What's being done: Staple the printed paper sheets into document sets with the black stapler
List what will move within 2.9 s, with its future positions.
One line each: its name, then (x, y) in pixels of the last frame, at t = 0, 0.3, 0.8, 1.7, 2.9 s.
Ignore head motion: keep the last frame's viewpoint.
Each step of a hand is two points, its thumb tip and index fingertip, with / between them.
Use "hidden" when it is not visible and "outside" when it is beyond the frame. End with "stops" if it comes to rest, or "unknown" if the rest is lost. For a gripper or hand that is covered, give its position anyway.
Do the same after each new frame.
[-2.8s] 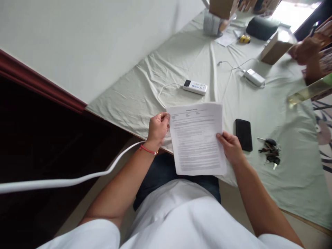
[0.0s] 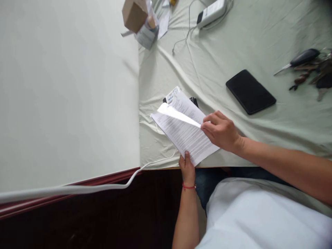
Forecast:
right hand: (202, 126)/(202, 131) (196, 158)/(195, 158) (235, 97)/(262, 67) (232, 100)/(256, 77) (265, 86)/(262, 91)

